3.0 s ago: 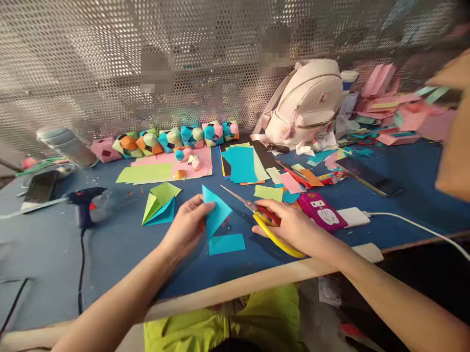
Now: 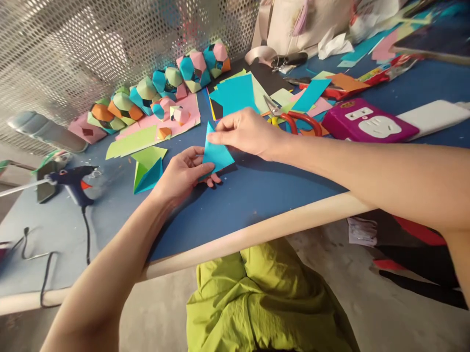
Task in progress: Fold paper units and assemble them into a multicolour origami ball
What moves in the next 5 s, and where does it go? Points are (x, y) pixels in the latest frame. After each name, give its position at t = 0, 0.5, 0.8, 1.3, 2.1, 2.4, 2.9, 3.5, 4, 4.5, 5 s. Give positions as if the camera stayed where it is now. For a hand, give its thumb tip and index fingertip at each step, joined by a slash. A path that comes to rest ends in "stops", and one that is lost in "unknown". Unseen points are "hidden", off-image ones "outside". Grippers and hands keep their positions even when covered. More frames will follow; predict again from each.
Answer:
blue creased paper square: (217, 154) (220, 138) (218, 138) (223, 144) (222, 125) (219, 148) (206, 135) (199, 128) (194, 137) (192, 143) (206, 148)
left hand: (218, 165)/(213, 156) (210, 154)/(213, 144) (210, 158)/(213, 143) (210, 160)/(214, 150) (200, 150)/(205, 147) (215, 155)/(214, 162) (200, 144)/(203, 147) (200, 148)/(193, 138) (196, 151)/(194, 150) (210, 155)/(212, 154) (197, 146)/(200, 150)
right hand: (204, 135)/(220, 143) (209, 110)/(228, 124) (206, 110)/(222, 124) (206, 121)/(223, 125) (216, 108)/(236, 116) (206, 128)/(221, 135) (204, 136)/(219, 140) (199, 131)/(216, 143) (212, 146)/(221, 145) (199, 125)/(207, 132) (216, 143)/(216, 143)

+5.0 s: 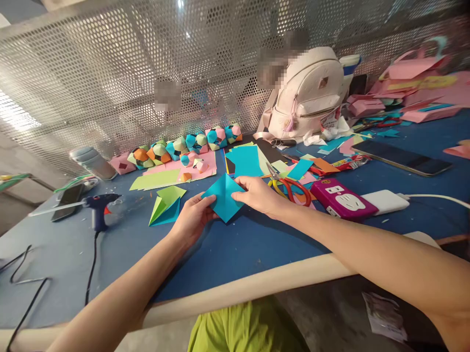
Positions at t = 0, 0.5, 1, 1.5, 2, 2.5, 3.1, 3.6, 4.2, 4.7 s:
blue creased paper square: (225, 198) (227, 200) (228, 207) (227, 211) stops
left hand: (219, 195)/(220, 198) (219, 201)/(220, 199) (213, 207)/(215, 209) (214, 207)/(213, 208) (212, 205)/(216, 207) (211, 202)/(215, 205) (215, 204)/(217, 207) (215, 205)/(218, 207) (214, 204)/(217, 207) (211, 202)/(214, 204)
right hand: (233, 195)/(232, 195) (229, 198)/(227, 193) (237, 203)/(235, 204) (231, 203)/(229, 205) (237, 210)/(231, 213) (238, 210)/(232, 216) stops

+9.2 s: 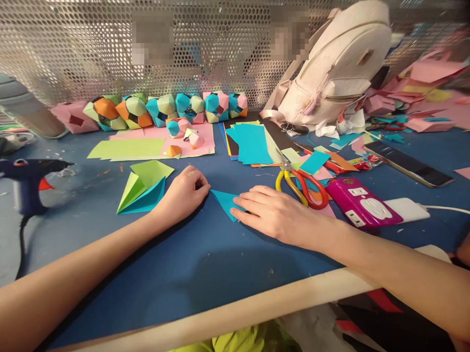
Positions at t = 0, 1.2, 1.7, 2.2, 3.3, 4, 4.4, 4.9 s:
blue creased paper square: (228, 203) (237, 204) (242, 202) (238, 203) (233, 193) (243, 205) (240, 203) (242, 193)
left hand: (208, 186)/(207, 191) (229, 206)/(226, 207) (234, 211)/(230, 205) (236, 211)/(231, 205) (224, 198)/(219, 191) (231, 186)/(222, 198) (228, 188)/(218, 183) (223, 190)/(216, 192)

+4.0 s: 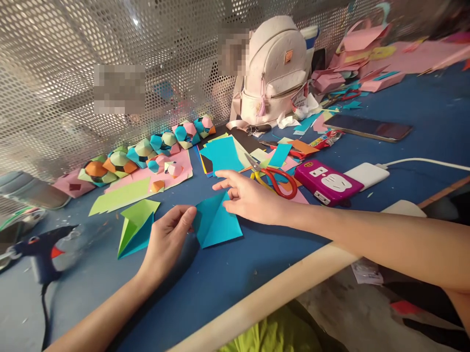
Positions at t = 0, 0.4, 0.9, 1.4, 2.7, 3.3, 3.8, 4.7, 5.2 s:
blue creased paper square: (217, 220) (215, 219) (217, 209) (214, 217) (202, 213) (193, 214) (197, 214) (198, 220) (198, 221)
left hand: (197, 209)/(196, 220) (198, 211)/(194, 207) (198, 212)/(195, 215) (194, 215)/(195, 217) (201, 216)/(201, 213) (184, 210)/(187, 210) (190, 211)/(190, 212) (197, 217)/(194, 211) (198, 218)/(194, 213)
right hand: (226, 206)/(211, 176) (223, 208)/(213, 177) (229, 204)/(214, 185) (231, 205)/(213, 199) (208, 208)/(221, 209) (208, 203)/(213, 204) (205, 206)/(210, 204) (205, 208)/(211, 209) (205, 205)/(211, 202)

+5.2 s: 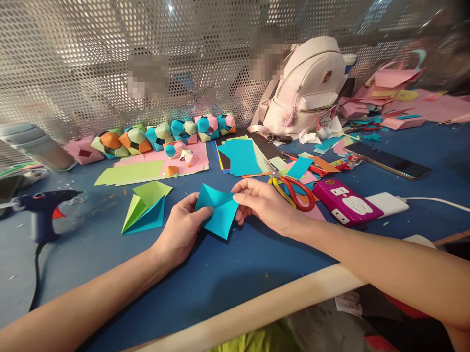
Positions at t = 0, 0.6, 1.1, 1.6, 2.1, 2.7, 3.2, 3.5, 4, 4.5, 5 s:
left hand: (220, 208)/(214, 202) (220, 208)/(216, 204) (218, 207)/(217, 207) (218, 204)/(223, 205) (219, 203)/(219, 204) (214, 197)/(215, 196) stops
right hand: (230, 196)/(233, 195) (231, 194)/(235, 195) (231, 193)/(235, 196) (233, 193)/(234, 194) (233, 196)/(233, 196) (229, 198)/(231, 199) (226, 203)/(229, 203) (225, 205)/(227, 205) (225, 200)/(235, 206) (223, 200)/(227, 204) (226, 199)/(232, 206)

